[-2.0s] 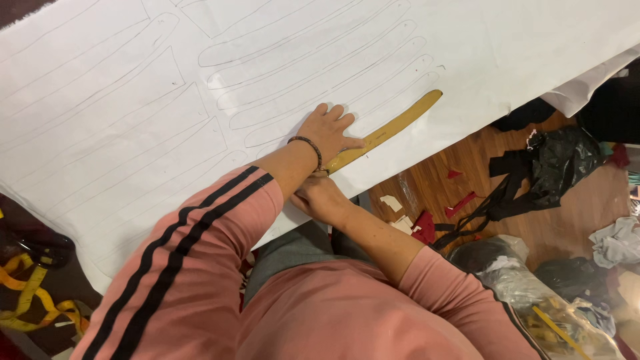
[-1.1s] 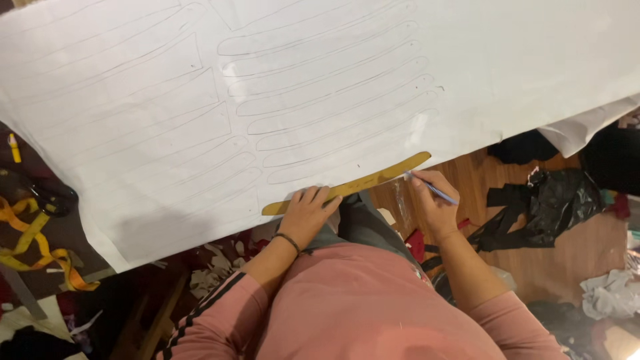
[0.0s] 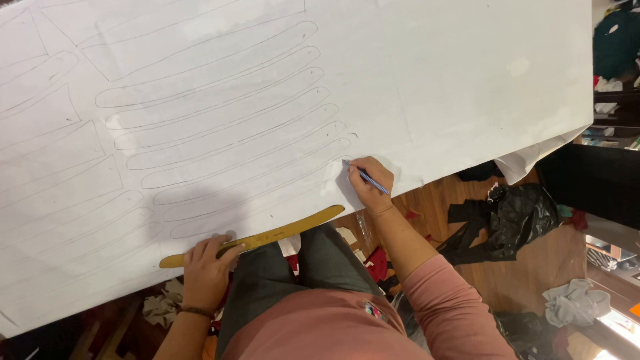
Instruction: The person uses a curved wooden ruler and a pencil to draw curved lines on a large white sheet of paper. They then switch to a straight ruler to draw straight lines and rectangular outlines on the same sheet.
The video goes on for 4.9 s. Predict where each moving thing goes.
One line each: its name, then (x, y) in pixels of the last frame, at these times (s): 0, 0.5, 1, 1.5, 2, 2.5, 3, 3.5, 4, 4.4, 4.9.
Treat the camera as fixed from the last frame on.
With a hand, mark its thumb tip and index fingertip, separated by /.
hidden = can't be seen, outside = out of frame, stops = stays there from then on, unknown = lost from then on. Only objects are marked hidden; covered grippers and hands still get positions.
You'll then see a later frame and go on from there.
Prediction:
curved yellow ruler template: (256, 240) (256, 239) (253, 239) outside outside outside outside outside hidden hidden hidden
blue pencil: (368, 179) (375, 175) (312, 240) (148, 13) outside outside (304, 56) (373, 98) outside outside outside
straight rectangular ruler: hidden hidden outside outside outside outside outside (126, 213) (104, 90) (96, 68) (81, 60)
large white sheet: (245, 115) (245, 115) (245, 115) (245, 115) (245, 115) (245, 115) (245, 115) (239, 114) (225, 34) (249, 64) (249, 73)
left hand: (233, 257)/(242, 246) (235, 257)/(243, 244) (230, 255)/(242, 244) (108, 259)/(74, 246) outside outside outside (107, 200)/(121, 206) (90, 75)/(72, 71) (79, 49)/(73, 57) (61, 41)/(46, 46)
right hand: (353, 165)/(349, 164) (359, 162)/(356, 160) (292, 228)/(286, 228) outside outside outside (293, 48)/(286, 31) (354, 100)/(365, 77) outside outside outside

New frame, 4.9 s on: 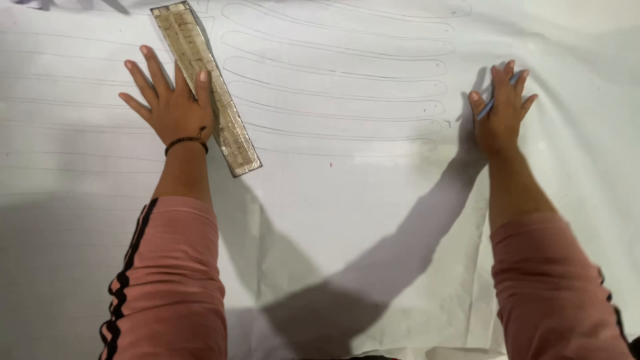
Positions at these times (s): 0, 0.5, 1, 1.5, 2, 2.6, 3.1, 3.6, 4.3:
blue pencil: (494, 100) (504, 282) (543, 292) (310, 273) (311, 252) (275, 238) (298, 244) (434, 225) (291, 317)
straight rectangular ruler: (206, 89) (209, 227) (253, 273) (240, 274) (300, 217) (244, 210) (250, 218) (389, 201) (137, 295)
large white sheet: (335, 145) (329, 148) (321, 128) stops
left hand: (204, 70)/(176, 62) (206, 215)/(196, 194) (281, 254)/(272, 230) (256, 309)/(255, 280) (209, 292)/(222, 265) (168, 317)/(178, 276) (158, 323)/(164, 293) (149, 317)/(177, 286) (97, 294)/(111, 249)
right hand: (474, 93)/(494, 69) (489, 272)/(506, 257) (531, 275)/(538, 279) (301, 273)/(287, 264) (297, 251)/(296, 242) (260, 237)/(256, 217) (299, 247)/(275, 228) (386, 217)/(417, 187) (247, 335)/(248, 293)

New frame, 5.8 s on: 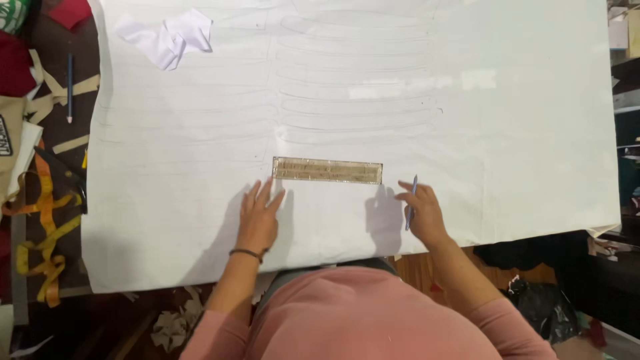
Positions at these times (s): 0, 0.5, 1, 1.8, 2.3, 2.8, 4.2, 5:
blue pencil: (411, 202) (391, 194) (394, 184) (397, 180) (396, 179) (396, 179) (287, 144) (398, 170)
straight rectangular ruler: (327, 171) (328, 173) (333, 163) (335, 163) (334, 163) (334, 163) (332, 161) (340, 163)
left hand: (268, 218)/(282, 194) (331, 209)/(332, 186) (334, 190)/(330, 168) (335, 187)/(336, 166) (336, 187)/(337, 167) (337, 186)/(336, 170) (337, 184)/(335, 171) (348, 185)/(350, 163)
right hand: (410, 203)/(398, 198) (385, 194)/(378, 186) (388, 185)/(381, 172) (391, 182)/(383, 169) (391, 182)/(383, 169) (390, 183)/(383, 169) (278, 155)/(274, 154) (387, 174)/(385, 163)

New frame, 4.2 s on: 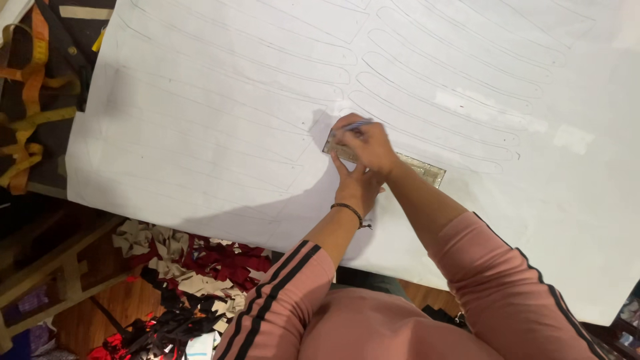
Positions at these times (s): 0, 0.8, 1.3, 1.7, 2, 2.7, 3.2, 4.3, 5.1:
blue pencil: (352, 126) (448, 200) (452, 198) (357, 136) (348, 137) (350, 133) (356, 135) (470, 189) (446, 205)
straight rectangular ruler: (385, 160) (392, 166) (396, 166) (391, 166) (390, 167) (389, 166) (390, 166) (393, 168) (395, 168)
left hand: (378, 187)/(382, 170) (391, 194)/(405, 173) (393, 195)/(405, 172) (389, 192)/(394, 174) (383, 192)/(387, 174) (386, 191)/(391, 171) (387, 194)/(391, 177) (393, 193)/(408, 172) (379, 173)/(407, 175)
right hand: (336, 134)/(332, 131) (434, 198)/(439, 186) (441, 181)/(443, 166) (343, 149)/(342, 143) (337, 153)/(337, 151) (342, 141)/(339, 135) (350, 140)/(347, 133) (460, 185)/(460, 182) (430, 199)/(433, 195)

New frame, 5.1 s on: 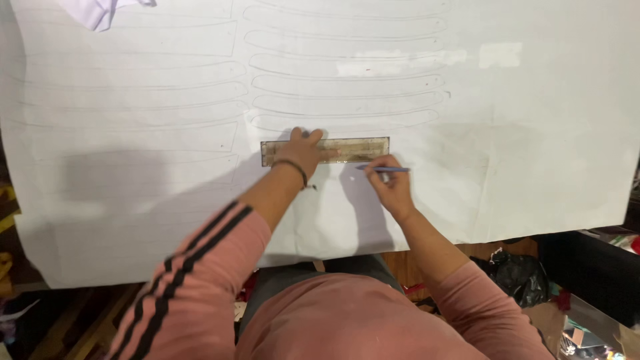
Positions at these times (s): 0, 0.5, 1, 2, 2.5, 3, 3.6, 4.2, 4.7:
blue pencil: (385, 169) (296, 174) (311, 170) (378, 184) (383, 202) stops
straight rectangular ruler: (325, 152) (327, 153) (327, 152) (323, 153) (325, 179) stops
left hand: (311, 163)/(340, 154) (297, 152)/(334, 159) (299, 150)/(337, 159) (304, 170)/(334, 159) (317, 209)/(320, 184) (315, 208)/(321, 184) (315, 207)/(321, 182) (319, 205)/(320, 181) (324, 202)/(332, 179)
right hand: (369, 169)/(370, 164) (282, 177)/(282, 169) (299, 173)/(301, 166) (381, 183)/(371, 164) (383, 204)/(379, 182) (384, 202)/(379, 180) (384, 199)/(379, 178) stops

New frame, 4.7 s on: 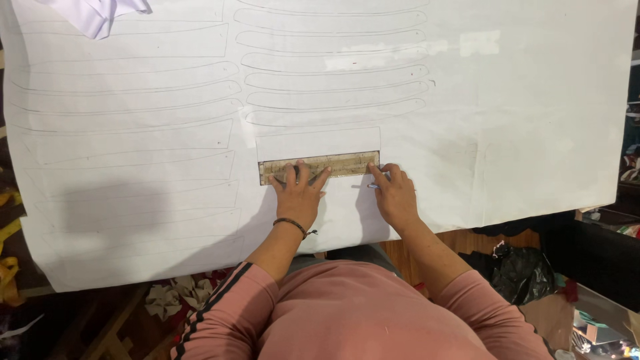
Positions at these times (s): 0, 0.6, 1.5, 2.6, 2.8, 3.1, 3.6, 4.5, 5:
blue pencil: (379, 186) (379, 185) (264, 167) (338, 161) (342, 193) (297, 192) (293, 189) (406, 171) (395, 171)
left hand: (321, 193)/(327, 170) (321, 192)/(328, 169) (323, 193)/(325, 176) (325, 180)/(321, 164) (302, 189)/(328, 174) (301, 178)/(326, 174) (300, 173)/(327, 174) stops
right hand: (379, 186)/(373, 166) (379, 185)/(372, 167) (260, 174)/(261, 172) (327, 158)/(326, 160) (336, 192)/(334, 191) (285, 193)/(287, 192) (283, 192)/(286, 189) (400, 168)/(398, 166) (392, 168)/(389, 162)

